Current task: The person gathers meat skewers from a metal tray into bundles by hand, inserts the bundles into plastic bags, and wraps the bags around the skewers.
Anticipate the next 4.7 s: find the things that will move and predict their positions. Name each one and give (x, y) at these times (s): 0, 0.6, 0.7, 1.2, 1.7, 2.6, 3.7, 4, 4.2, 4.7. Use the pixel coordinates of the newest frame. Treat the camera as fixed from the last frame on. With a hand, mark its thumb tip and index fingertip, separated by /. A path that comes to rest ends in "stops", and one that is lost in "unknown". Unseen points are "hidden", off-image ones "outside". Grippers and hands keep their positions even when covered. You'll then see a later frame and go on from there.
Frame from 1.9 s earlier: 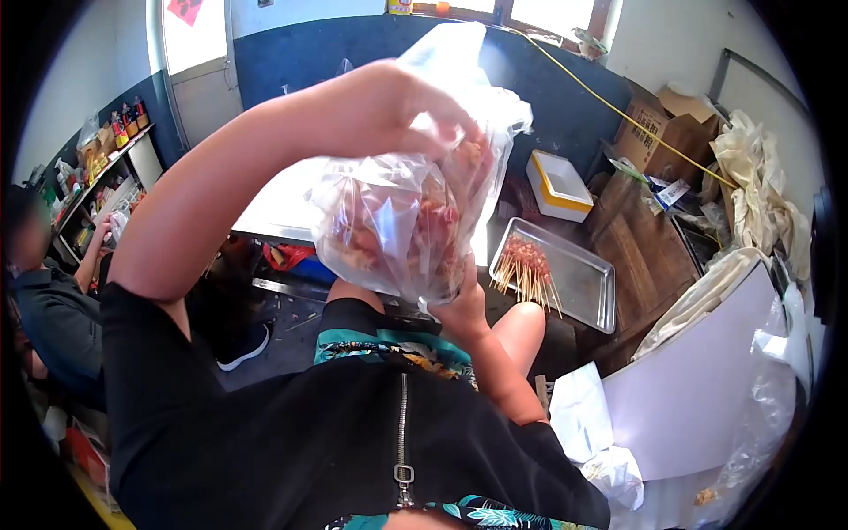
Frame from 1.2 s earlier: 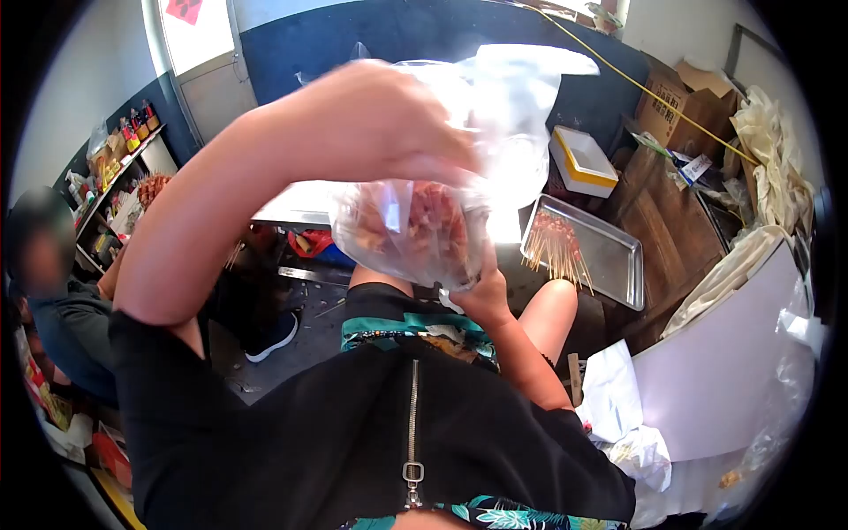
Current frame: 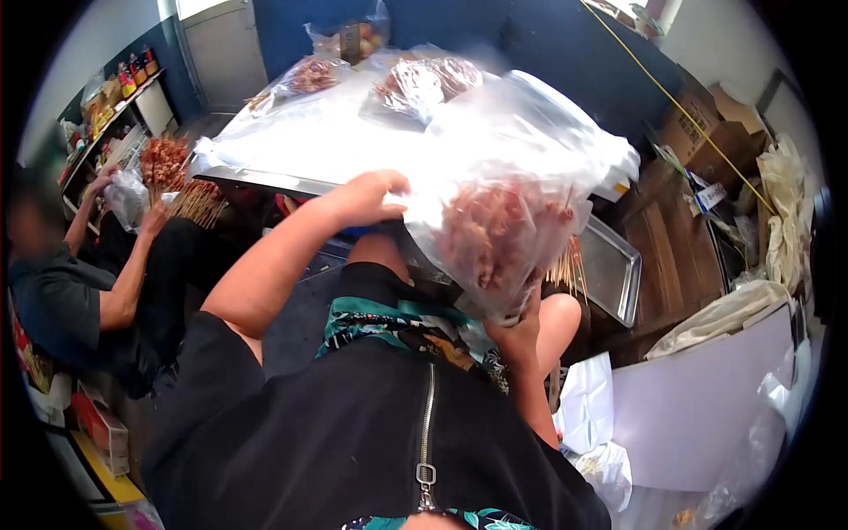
bundle of meat skewers: (501, 236) (497, 241) (484, 248) (472, 262) (487, 248) (490, 208) (520, 216) (525, 210) (531, 211) (539, 210)
clear plastic bag: (510, 192) (503, 181) (495, 179) (491, 205) (471, 194) (497, 173) (508, 183) (518, 181) (521, 178) (529, 169)
left hand: (401, 205)/(408, 186) (477, 229)/(479, 180) (475, 206)/(478, 170) (489, 217)/(497, 152) (392, 100)/(391, 88) (373, 190)/(376, 185) (381, 87)/(402, 79) (408, 158)/(413, 143) (392, 147)/(385, 138) (401, 87)/(422, 86)
right hand: (488, 315)/(534, 269) (479, 316)/(520, 270) (477, 318)/(519, 272) (472, 322)/(501, 281) (483, 329)/(514, 287) (480, 318)/(518, 268) (488, 322)/(486, 289) (494, 321)/(493, 286) (498, 323)/(491, 288) (513, 349)/(505, 316)

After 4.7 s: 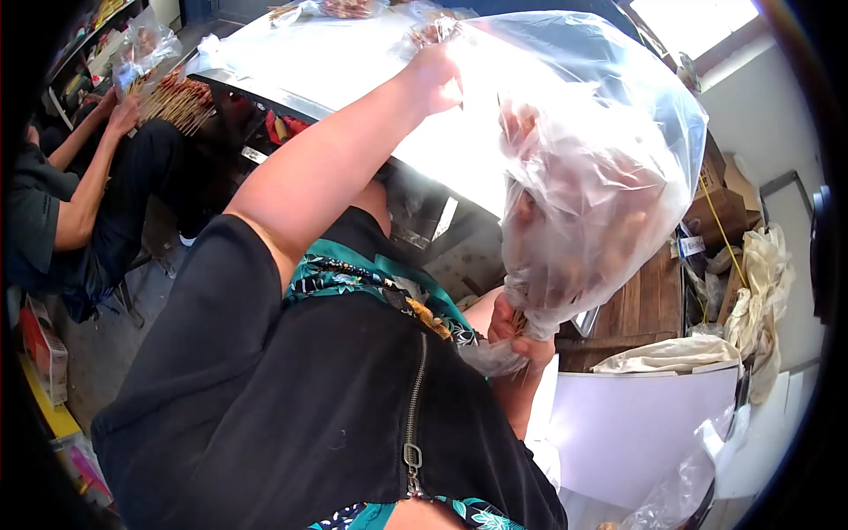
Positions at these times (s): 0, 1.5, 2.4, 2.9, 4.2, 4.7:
bundle of meat skewers: (572, 212) (539, 173) (486, 169) hidden (481, 168) (478, 168)
clear plastic bag: (583, 172) (540, 169) (506, 166) (554, 142) (509, 166) (506, 157)
left hand: (473, 42)/(494, 49) (463, 176)/(479, 151) unknown
right hand: (515, 339)/(508, 303) (495, 254)/(521, 225) (495, 243)/(541, 209) (494, 245)/(535, 214) (486, 240)/(536, 208) (489, 247)/(533, 213)

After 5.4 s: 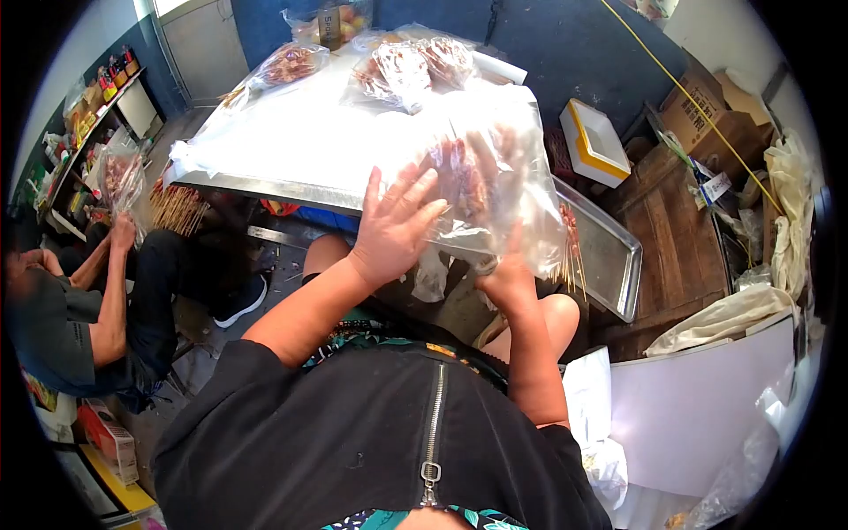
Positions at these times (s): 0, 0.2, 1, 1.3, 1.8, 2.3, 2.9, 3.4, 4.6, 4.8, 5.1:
bundle of meat skewers: (466, 183) (464, 188) (491, 171) (509, 173) (520, 175) (523, 158) (478, 151) (438, 176) (448, 194) (430, 154) (437, 100)
clear plastic bag: (484, 175) (478, 187) (485, 173) (486, 182) (501, 190) (522, 166) (470, 164) (438, 173) (484, 193) (449, 156) (482, 118)
left hand: (433, 223)/(442, 198) (468, 285)/(481, 273) (345, 202)/(295, 147) (386, 107)/(368, 75) (362, 187)/(340, 121) (423, 203)/(430, 180) (404, 286)/(359, 220) (379, 239)/(398, 236) (438, 250)/(460, 255) (416, 237)/(427, 239) (367, 144)/(370, 119)
right hand: (482, 266)/(522, 217) (474, 261)/(513, 217) (471, 286)/(481, 242) (481, 296)/(491, 251) (491, 295)/(495, 250) (499, 311)/(491, 274) (479, 249)/(489, 207) (446, 243)/(454, 226) (544, 268)/(525, 270) (400, 300)/(413, 297) (357, 187)/(355, 179)

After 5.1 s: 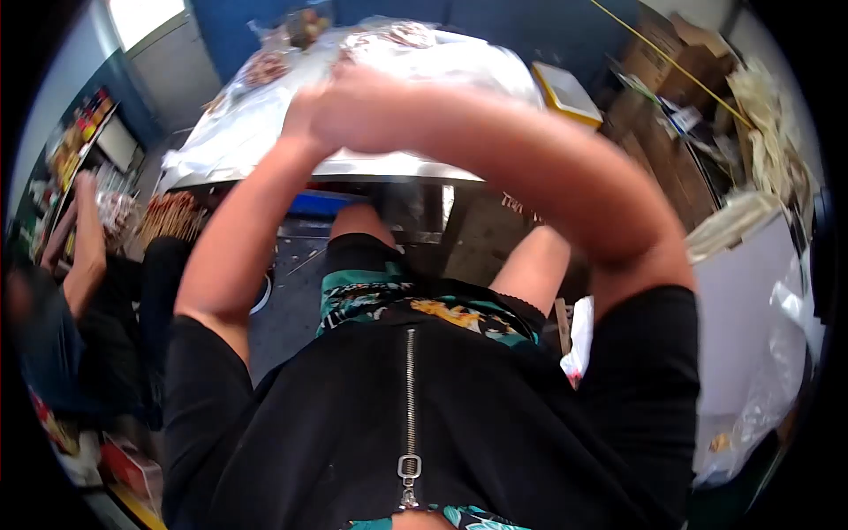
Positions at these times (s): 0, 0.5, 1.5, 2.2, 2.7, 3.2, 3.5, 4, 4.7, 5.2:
bundle of meat skewers: (404, 56) (369, 167) (415, 138) (404, 144) (412, 140) (409, 145) (405, 139) stops
clear plastic bag: (444, 64) (362, 150) (418, 131) (405, 135) (418, 127) (414, 135) (410, 131) (418, 124) (415, 136) (416, 135)
left hand: (350, 104)/(350, 84) outside (416, 208)/(426, 217) (352, 192)/(356, 182) (427, 188)/(438, 177) (356, 165)/(354, 170) (410, 212)/(413, 216) (410, 211)/(417, 211) (407, 204)/(404, 215) (406, 205)/(405, 214)
right hand: (348, 129)/(345, 124) outside (439, 175)/(424, 195) (444, 188)/(453, 200) (391, 214)/(392, 216) (405, 191)/(412, 222) (399, 199)/(399, 223) (409, 185)/(425, 212) (426, 194)/(409, 200) (421, 214)/(412, 208)

